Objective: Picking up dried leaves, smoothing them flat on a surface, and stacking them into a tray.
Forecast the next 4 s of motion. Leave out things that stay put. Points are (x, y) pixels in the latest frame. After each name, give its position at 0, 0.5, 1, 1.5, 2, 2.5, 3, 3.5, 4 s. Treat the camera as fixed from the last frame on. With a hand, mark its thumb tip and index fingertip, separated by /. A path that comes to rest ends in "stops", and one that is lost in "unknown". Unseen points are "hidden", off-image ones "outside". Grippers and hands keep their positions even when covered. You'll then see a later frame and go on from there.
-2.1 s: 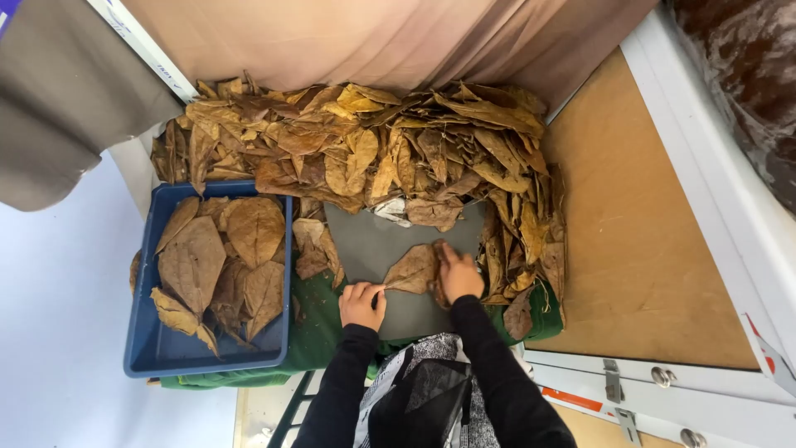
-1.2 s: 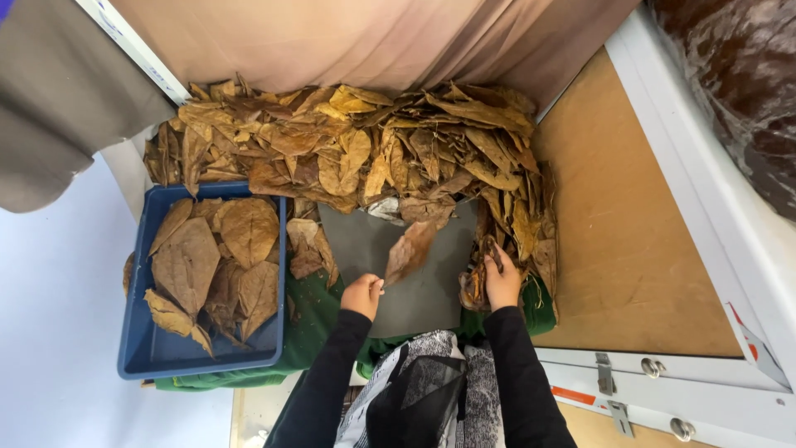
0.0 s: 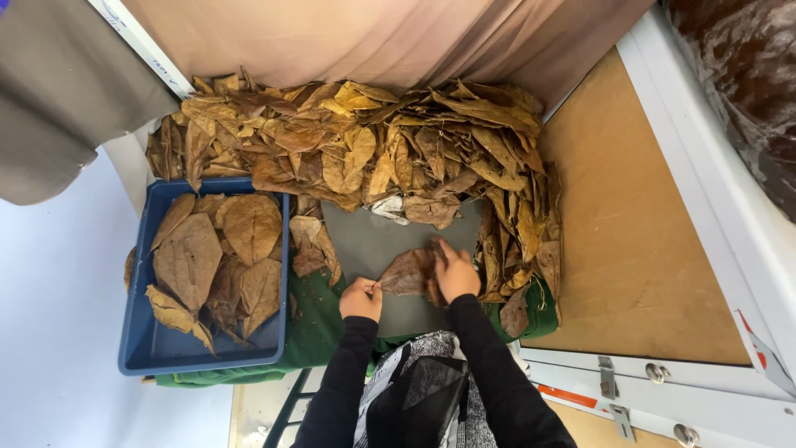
reddish-brown dried leaf: (409, 271) (411, 261) (399, 268) (405, 266) (417, 258) (409, 267) (415, 261) (355, 254) (235, 232)
brown wiping rag: (435, 274) (404, 287) (418, 273) (429, 274) (396, 292) (437, 271) (390, 300) (445, 278) (444, 276)
left hand: (378, 286)/(374, 287) (377, 287)/(374, 289) (378, 286)/(375, 289) (378, 286)/(375, 290) (377, 287)/(375, 290) (378, 286)/(375, 291) (377, 287)/(374, 289) (324, 289)/(326, 288) (222, 265)/(216, 273)
right hand: (438, 260)/(440, 240) (404, 276)/(398, 255) (416, 263)/(415, 240) (430, 267)/(429, 246) (391, 276)/(384, 256) (440, 263)/(439, 244) (388, 291)/(380, 269) (449, 262)/(452, 246) (447, 261)/(451, 244)

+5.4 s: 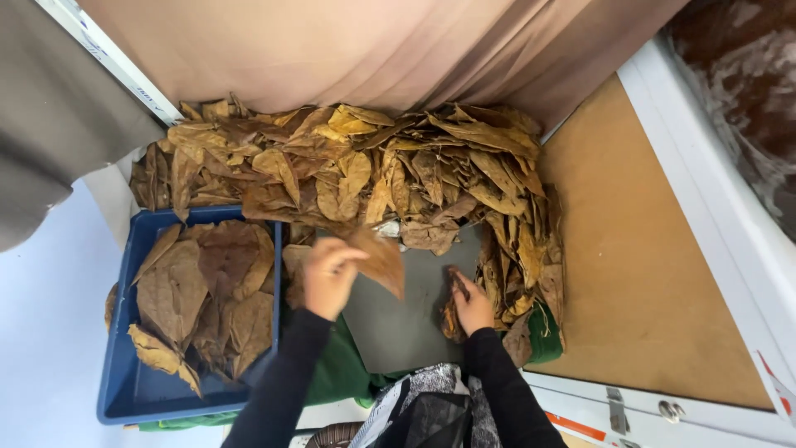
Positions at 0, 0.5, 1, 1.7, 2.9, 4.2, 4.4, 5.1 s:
brown wiping rag: (454, 306) (439, 320) (422, 329) (412, 332) (431, 307) (425, 312) (407, 336) (479, 307)
small tan dried leaf: (379, 259) (412, 292) (407, 284) (425, 293) (418, 304) (415, 307) (428, 297) (432, 289)
left hand: (349, 262)/(364, 256) (404, 316)/(395, 313) (408, 329)/(407, 330) (402, 333)/(400, 330) (404, 328)/(401, 329) (403, 327)/(398, 329) (401, 328)/(396, 329) (392, 311)/(397, 308)
right hand: (455, 288)/(459, 272) (438, 299)/(437, 278) (412, 314)/(399, 299) (405, 320)/(394, 298) (433, 299)/(428, 276) (425, 302)/(422, 278) (407, 328)/(398, 305) (481, 286)/(483, 269)

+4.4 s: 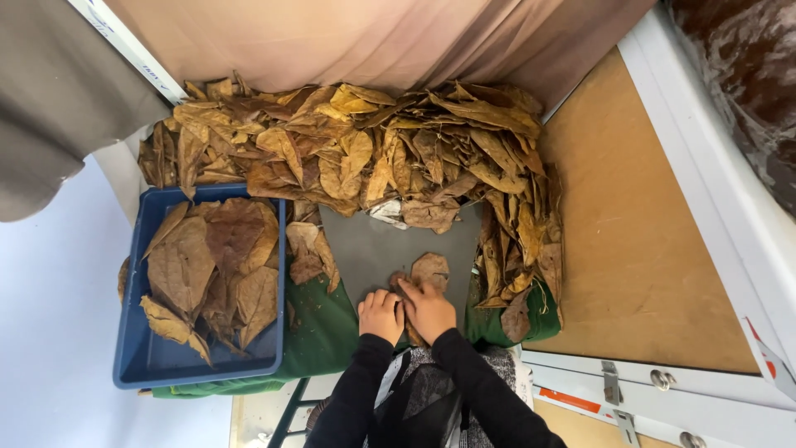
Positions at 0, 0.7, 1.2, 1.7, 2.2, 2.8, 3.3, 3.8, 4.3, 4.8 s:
brown wiping rag: (407, 309) (478, 282) (395, 308) (437, 286) (409, 303) (427, 296) (438, 287) (395, 307) (446, 285) (412, 304)
small tan dried leaf: (428, 273) (432, 263) (426, 278) (417, 283) (422, 275) (411, 282) (417, 281) (424, 276) (419, 282) (423, 273)
left hand: (402, 302)/(397, 303) (393, 284)/(397, 281) (389, 299)/(390, 300) (391, 299)/(395, 298) (391, 298)/(395, 298) (392, 298)/(395, 296) (392, 298)/(395, 298) (391, 303)/(389, 300) (393, 298)/(396, 298) (394, 297)/(393, 298)
right hand: (407, 301)/(398, 279) (480, 261)/(482, 245) (392, 296)/(386, 275) (440, 274)/(440, 255) (410, 289)/(403, 268) (419, 271)/(416, 253) (439, 275)/(439, 256) (394, 294)/(385, 274) (448, 271)/(448, 255) (409, 290)/(403, 270)

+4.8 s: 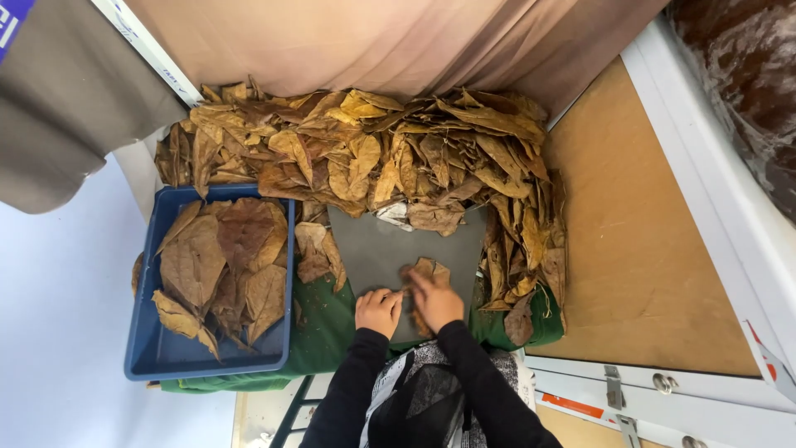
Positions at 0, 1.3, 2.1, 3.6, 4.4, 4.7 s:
brown wiping rag: (417, 304) (421, 299) (423, 298) (399, 307) (404, 305) (430, 287)
small tan dried leaf: (428, 274) (219, 291) stops
oval brown dried leaf: hidden hidden (321, 133) (435, 279) (431, 267) (415, 277)
left hand: (399, 296)/(398, 298) (307, 213)/(301, 208) (330, 136)/(336, 145) (389, 302)/(391, 300) stops
right hand: (414, 290)/(409, 270) (425, 285)/(423, 266) (427, 286)/(425, 266) (396, 295)/(388, 275) (399, 293)/(391, 272) (430, 276)/(422, 255)

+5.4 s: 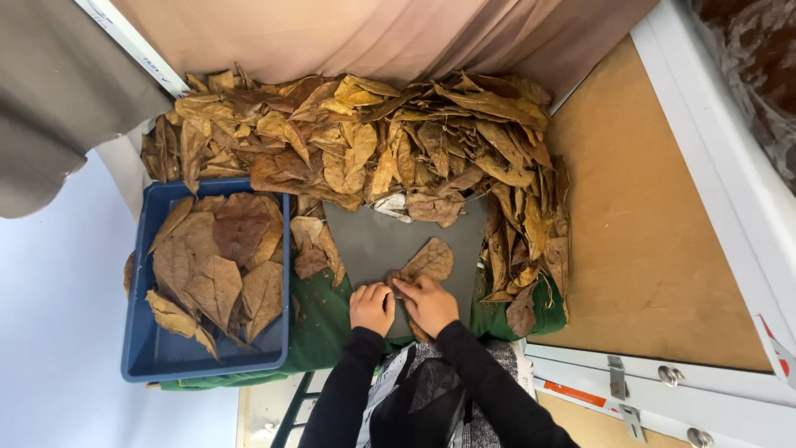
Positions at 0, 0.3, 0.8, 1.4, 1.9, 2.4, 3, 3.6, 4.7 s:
brown wiping rag: (407, 306) (446, 269) (402, 306) (443, 266) (432, 280) (469, 268) (420, 269) (435, 256) (443, 257)
oval brown dried leaf: (428, 261) (421, 266) (428, 261) (420, 266) (416, 268) (423, 260) (407, 275) (416, 268) (418, 268)
right hand: (407, 299)/(393, 281) (450, 264)/(441, 242) (402, 299)/(390, 278) (447, 259)/(441, 239) (433, 274)/(424, 253) (481, 242)/(489, 238) (419, 270)/(436, 241) (450, 269)/(434, 249) (454, 271)/(448, 248)

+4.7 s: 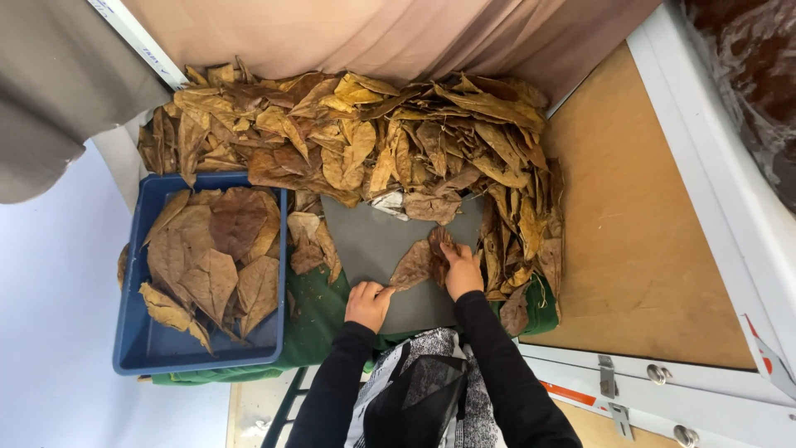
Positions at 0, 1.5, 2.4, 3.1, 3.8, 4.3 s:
brown wiping rag: (439, 254) (439, 253) (455, 252) (429, 273) (437, 270) (435, 282)
oval brown dried leaf: (414, 265) (413, 265) (406, 260) (215, 232) stops
yellow dried leaf: hidden hidden hidden hidden (530, 236) (442, 229)
left hand: (387, 290)/(392, 291) (386, 291)/(391, 291) (376, 283)/(374, 282) (295, 253)/(281, 251) (537, 252)/(526, 256) (419, 258)/(417, 263)
right hand: (450, 268)/(444, 245) (448, 268)/(438, 245) (465, 254)/(460, 234) (441, 286)/(429, 260) (436, 260)/(449, 262) (444, 283)/(440, 266)

